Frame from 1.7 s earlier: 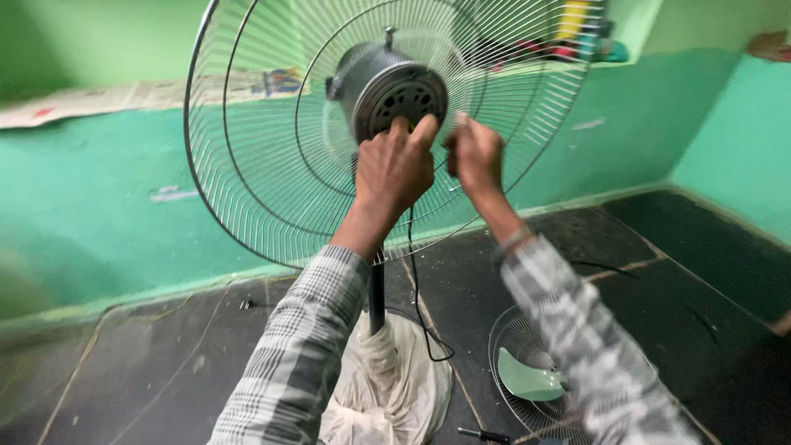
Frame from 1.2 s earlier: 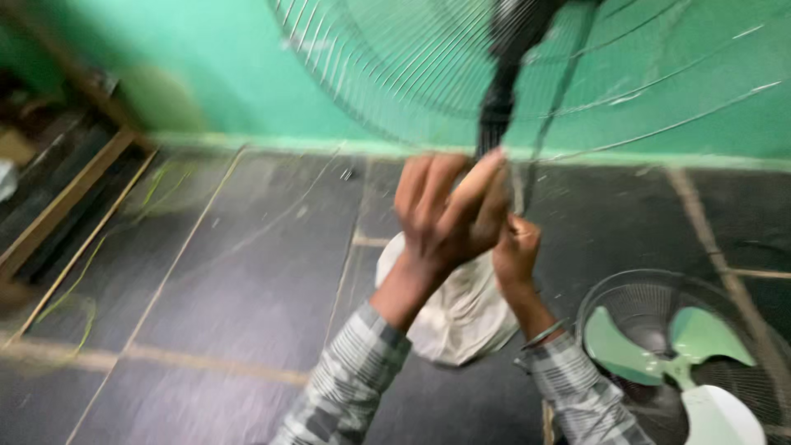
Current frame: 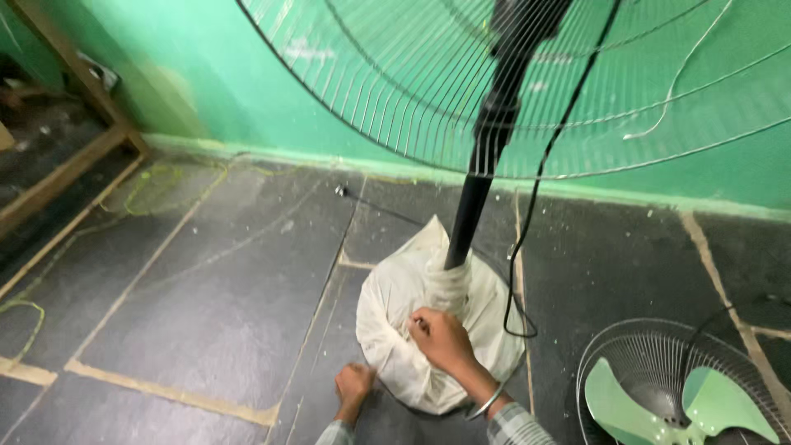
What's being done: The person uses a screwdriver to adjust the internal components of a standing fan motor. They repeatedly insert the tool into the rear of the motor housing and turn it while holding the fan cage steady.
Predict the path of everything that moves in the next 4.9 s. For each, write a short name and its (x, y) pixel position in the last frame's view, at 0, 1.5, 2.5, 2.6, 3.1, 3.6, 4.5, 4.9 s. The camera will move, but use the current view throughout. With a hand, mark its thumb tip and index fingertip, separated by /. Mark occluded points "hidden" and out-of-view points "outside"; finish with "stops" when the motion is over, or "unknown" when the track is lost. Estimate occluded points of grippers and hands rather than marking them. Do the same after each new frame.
large wire rear fan grille: (531, 56) outside outside outside outside outside outside outside
right hand: (411, 324)/(412, 322) outside outside outside outside outside outside outside

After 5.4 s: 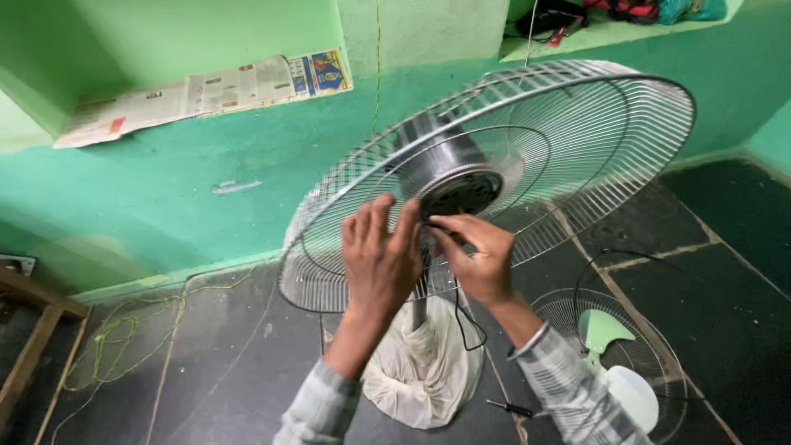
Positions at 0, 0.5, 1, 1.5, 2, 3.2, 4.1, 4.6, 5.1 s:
left hand: (411, 227)/(413, 196) (415, 238)/(408, 214) (421, 253)/(417, 229) (422, 254)/(416, 233) (416, 239)/(411, 226) (409, 220)/(418, 220) (400, 235)/(412, 229) (390, 242)/(399, 242) (394, 242)/(403, 245)
right hand: (434, 230)/(436, 215) (430, 231)/(435, 220) (428, 228)/(434, 224) (424, 224)/(431, 221) (421, 225)/(428, 221) (418, 217)/(433, 218) (420, 219)/(433, 223) (416, 224)/(434, 226) (416, 227)/(432, 229)

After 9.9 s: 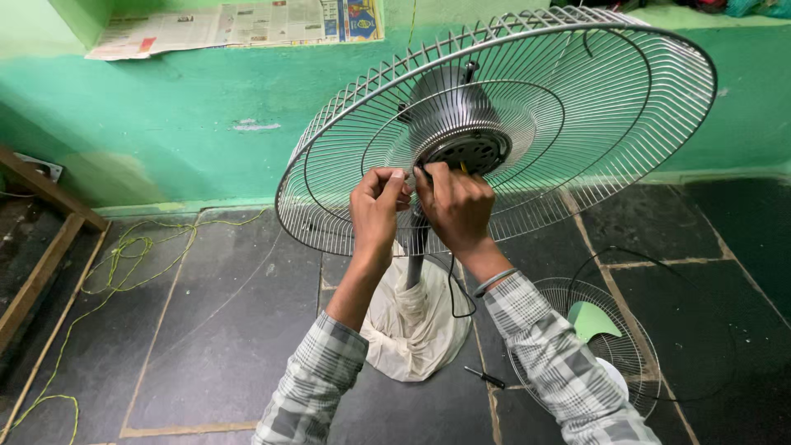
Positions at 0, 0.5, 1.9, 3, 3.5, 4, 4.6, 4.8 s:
black-handled screwdriver: (487, 377) (487, 377) (487, 377) (487, 377) hidden hidden (475, 185) (475, 186)
large wire rear fan grille: (472, 136) (473, 138) (474, 128) (466, 129) (466, 129) (466, 129) (459, 153) (464, 155)
left hand: (398, 172)/(403, 177) (399, 170)/(405, 175) (400, 179)/(407, 184) (433, 352)/(436, 355) (413, 337)/(414, 340) (420, 327)/(419, 330) (479, 210)/(470, 190) (481, 217)/(477, 197)

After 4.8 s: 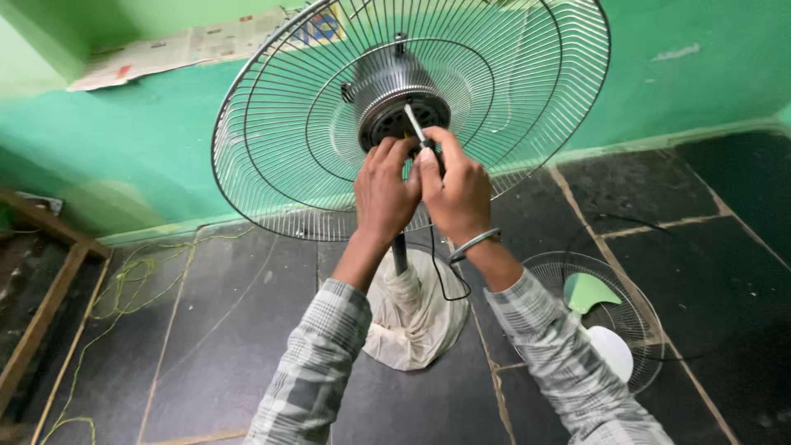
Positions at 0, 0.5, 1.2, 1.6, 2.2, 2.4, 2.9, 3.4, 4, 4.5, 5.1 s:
left hand: (420, 158)/(414, 141) (414, 172)/(411, 142) (414, 178)/(410, 142) (410, 183)/(410, 143) stops
right hand: (426, 149)/(427, 130) (418, 149)/(421, 133) (423, 155)/(426, 138) (423, 154)/(426, 137) (423, 155)/(427, 138) (421, 155)/(424, 138) (424, 146)/(442, 128) (422, 137)/(440, 131) (418, 142)/(444, 139) (417, 142)/(445, 139) (418, 137)/(436, 141)

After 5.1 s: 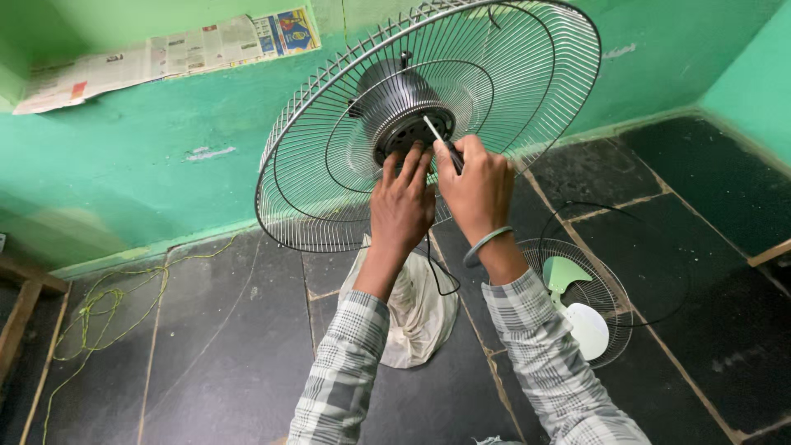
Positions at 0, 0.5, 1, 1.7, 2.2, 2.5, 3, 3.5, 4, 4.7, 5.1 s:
left hand: (429, 190)/(427, 149) (427, 191)/(426, 149) (429, 192)/(428, 149) (440, 188)/(446, 198) (470, 181)/(456, 194) (459, 180)/(472, 184) (457, 182)/(469, 186) (462, 186)/(470, 183) (464, 187)/(470, 188) stops
right hand: (440, 144)/(458, 147) (434, 150)/(447, 155) (439, 146)/(452, 153) (432, 138)/(431, 146) (452, 152)/(455, 161) (462, 148)/(462, 163) (461, 150)/(459, 165) (460, 148)/(460, 167) (460, 154)/(460, 171) stops

